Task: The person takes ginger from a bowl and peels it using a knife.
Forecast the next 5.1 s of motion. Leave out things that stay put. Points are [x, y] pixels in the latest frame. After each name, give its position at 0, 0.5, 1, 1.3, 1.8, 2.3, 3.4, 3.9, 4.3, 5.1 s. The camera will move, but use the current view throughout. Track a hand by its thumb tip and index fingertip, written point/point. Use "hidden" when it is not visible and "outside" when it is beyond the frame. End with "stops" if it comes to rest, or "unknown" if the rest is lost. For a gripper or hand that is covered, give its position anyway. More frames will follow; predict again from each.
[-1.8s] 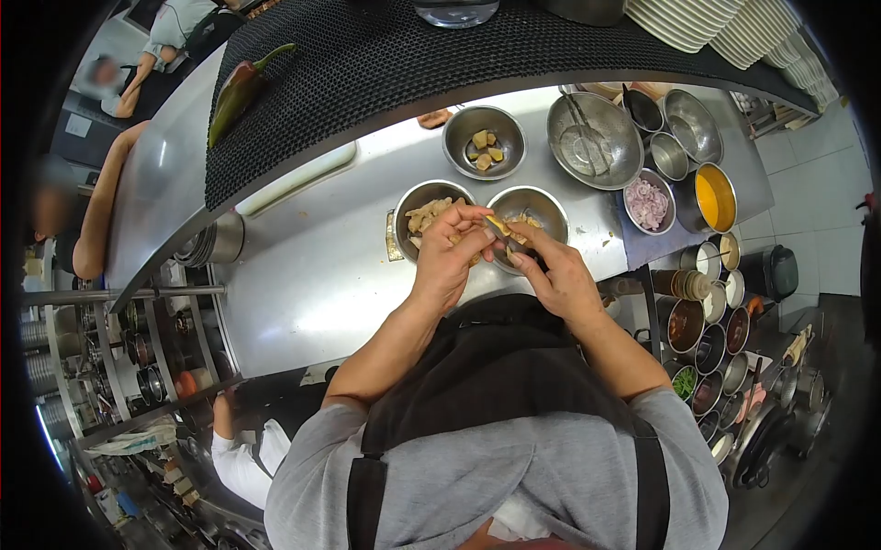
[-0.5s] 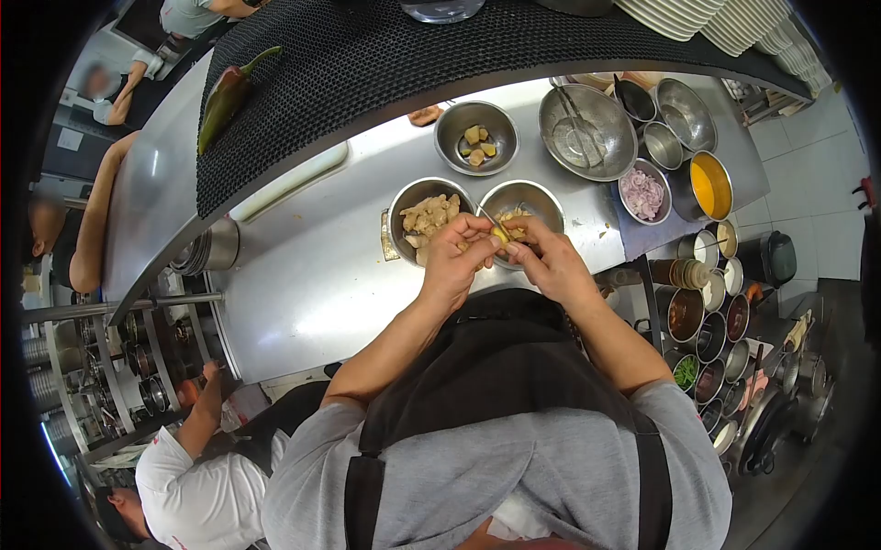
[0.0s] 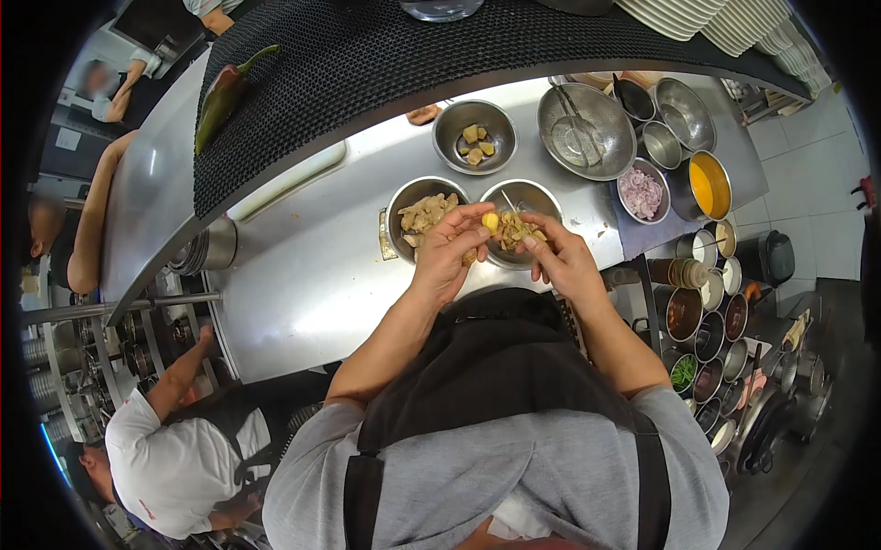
small black-handled paring knife: [518, 216] [515, 237] [505, 224] [520, 216] [516, 239] [517, 240] [513, 238] [516, 239] [508, 227] [513, 240]
small piece of ginger: [490, 220] [497, 230] [506, 238] [494, 221] [498, 216] [503, 223] [497, 217] [500, 219] [500, 231] [489, 217]
left hand: [484, 230]/[490, 207] [493, 238]/[494, 223] [504, 247]/[503, 232] [489, 231]/[494, 210] [490, 224]/[492, 209] [497, 231]/[496, 218] [489, 225]/[496, 207] [495, 232]/[499, 214] [498, 238]/[498, 221] [484, 223]/[487, 203]
right hand: [530, 238]/[524, 222] [517, 255]/[513, 224] [515, 244]/[513, 232] [531, 233]/[524, 217] [521, 256]/[516, 220] [518, 254]/[515, 224] [516, 255]/[511, 222] [518, 254]/[514, 217] [510, 248]/[507, 221] [514, 260]/[511, 225]

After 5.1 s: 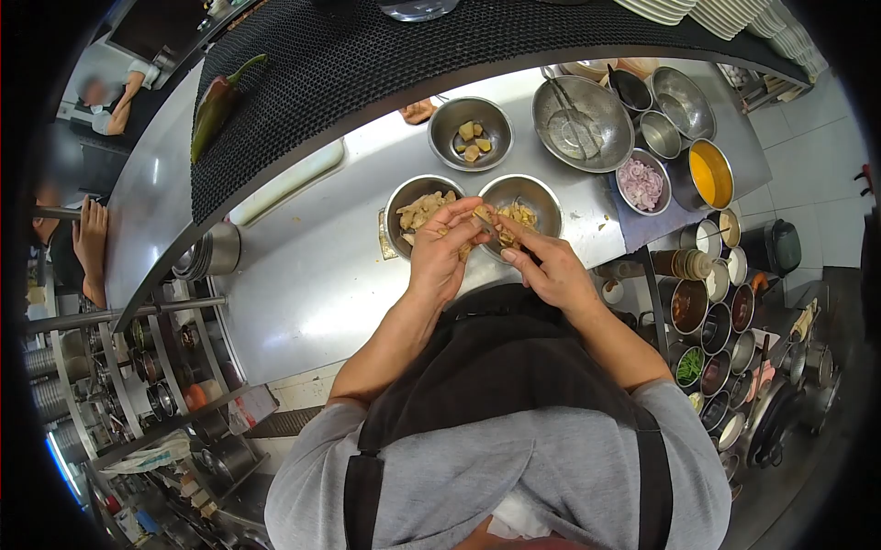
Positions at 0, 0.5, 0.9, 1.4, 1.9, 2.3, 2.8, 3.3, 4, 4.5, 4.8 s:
small piece of ginger: [482, 213] [484, 216] [487, 217] [494, 232] [500, 221] [508, 224] [483, 208] [493, 218] [499, 228] stops
left hand: [477, 219]/[480, 199] [478, 227]/[483, 207] [480, 224]/[482, 208] [487, 233]/[488, 221] [492, 229]/[493, 211] [499, 225]/[496, 216] [474, 211]/[474, 197] [487, 225]/[487, 211] [491, 234]/[492, 218] stops
right hand: [508, 255]/[504, 220] [508, 256]/[500, 219] [510, 257]/[502, 220] [510, 245]/[504, 216] [515, 251]/[510, 215] [519, 242]/[519, 211] [536, 225]/[530, 192] [531, 239]/[524, 209] [528, 252]/[524, 225] stops

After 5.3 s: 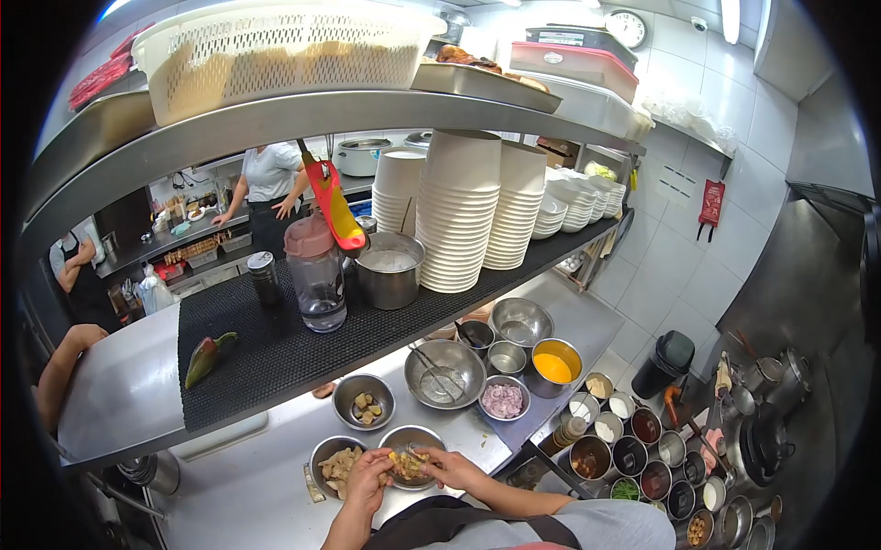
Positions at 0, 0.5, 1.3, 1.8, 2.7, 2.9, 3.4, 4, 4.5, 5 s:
small black-handled paring knife: hidden hidden [394, 458] [393, 459] [411, 453] [411, 451] [414, 448] [426, 464] [409, 460] [398, 463]
small piece of ginger: [392, 456] [376, 450] [375, 445] [377, 448] [390, 458] [390, 459] [369, 433] [369, 398] stops
thicker chunk of ginger: hidden hidden [370, 472] [372, 474] [377, 479] [377, 479] [364, 473] [350, 466] [368, 454] [377, 452]
left hand: [389, 461]/[388, 453] [370, 450]/[368, 441] [373, 454]/[374, 442] [376, 455]/[374, 447] [383, 463]/[387, 451] [383, 461]/[387, 450] [367, 435]/[367, 427] [352, 464]/[350, 454] [367, 458]/[364, 443] [375, 457]/[372, 446]
right hand: [422, 469]/[416, 451] [413, 466]/[406, 451] [397, 467]/[388, 447] [397, 466]/[386, 445] [411, 452]/[403, 448] [411, 454]/[402, 449] [420, 458]/[415, 441] [428, 470]/[424, 461] [413, 469]/[407, 457] [403, 473]/[393, 451]

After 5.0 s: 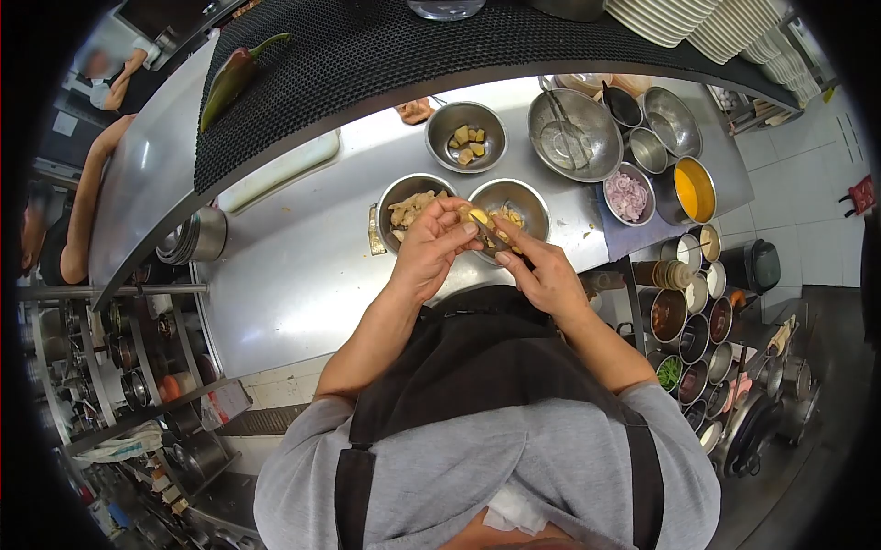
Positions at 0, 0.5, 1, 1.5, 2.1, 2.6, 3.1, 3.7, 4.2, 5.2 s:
small black-handled paring knife: [500, 241] [503, 232] [516, 224] [509, 238] [499, 228] [514, 223] [506, 235] [504, 218] [514, 218] [507, 225]
thicker chunk of ginger: [475, 216] [487, 228] [491, 229] [487, 218] [494, 234] [483, 218] [485, 214] [493, 221] [476, 208] [490, 228]
left hand: [470, 223]/[470, 205] [484, 236]/[481, 212] [479, 232]/[491, 203] [480, 230]/[486, 207] [494, 248]/[492, 222] [477, 225]/[484, 197] [486, 228]/[486, 201] [499, 235]/[495, 205] [475, 213]/[478, 192] [490, 234]/[489, 209]
right hand: [502, 258]/[498, 221] [505, 244]/[508, 221] [521, 230]/[516, 226] [508, 250]/[507, 220] [509, 244]/[507, 226] [521, 240]/[518, 211] [508, 253]/[505, 217] [509, 230]/[506, 218] [520, 236]/[516, 202] [509, 232]/[507, 229]

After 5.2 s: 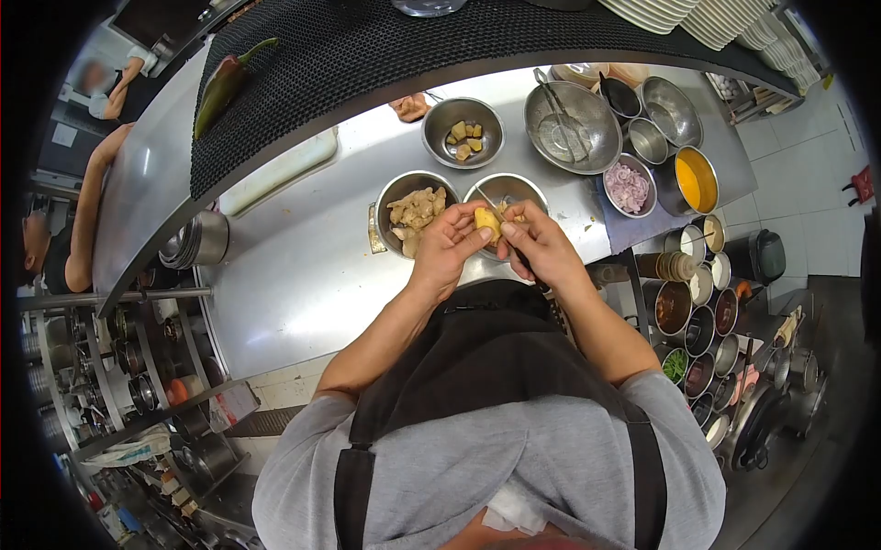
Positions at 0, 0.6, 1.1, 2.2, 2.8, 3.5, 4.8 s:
small black-handled paring knife: [502, 220] [501, 222] [517, 208] [503, 229] [497, 223] [506, 233] [513, 211]
thicker chunk of ginger: [486, 223] [486, 218] [470, 210] [477, 210] [482, 221] [486, 217] [467, 205]
left hand: [486, 229]/[485, 204] [493, 227]/[489, 201] [466, 214]/[475, 195] [477, 220]/[484, 202] [484, 229]/[489, 207] [483, 229]/[484, 207] [461, 205]/[464, 192]
right hand: [505, 226]/[503, 223] [506, 229]/[504, 225] [518, 225]/[515, 202] [503, 241]/[496, 205] [500, 231]/[498, 226] [504, 244]/[502, 211] [516, 229]/[511, 201]

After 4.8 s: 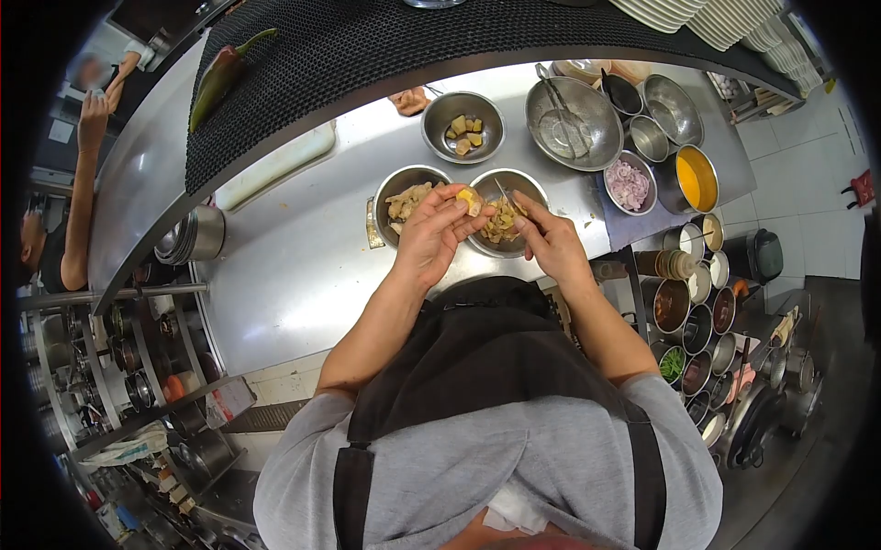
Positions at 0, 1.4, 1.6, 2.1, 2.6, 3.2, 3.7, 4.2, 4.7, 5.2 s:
small black-handled paring knife: [515, 208] [505, 225] [504, 221] [510, 214] [500, 227] [500, 211] [510, 210] [502, 219] [519, 210] [499, 227]
thicker chunk of ginger: [468, 201] [486, 209] [489, 219] [470, 201] [478, 206] [486, 220] [483, 212] [487, 215] [475, 204] [476, 203]
left hand: [463, 201]/[465, 188] [483, 220]/[487, 192] [490, 227]/[491, 199] [468, 210]/[473, 184] [476, 216]/[479, 191] [488, 230]/[487, 200] [484, 221]/[481, 192] [490, 228]/[486, 203] [468, 209]/[473, 186] [472, 209]/[468, 188]
right hand: [518, 225]/[513, 197] [510, 238]/[506, 200] [508, 232]/[503, 201] [516, 232]/[509, 205] [503, 241]/[497, 206] [504, 226]/[497, 212] [515, 231]/[508, 202] [504, 235]/[499, 210] [520, 218]/[513, 199] [502, 240]/[499, 205]

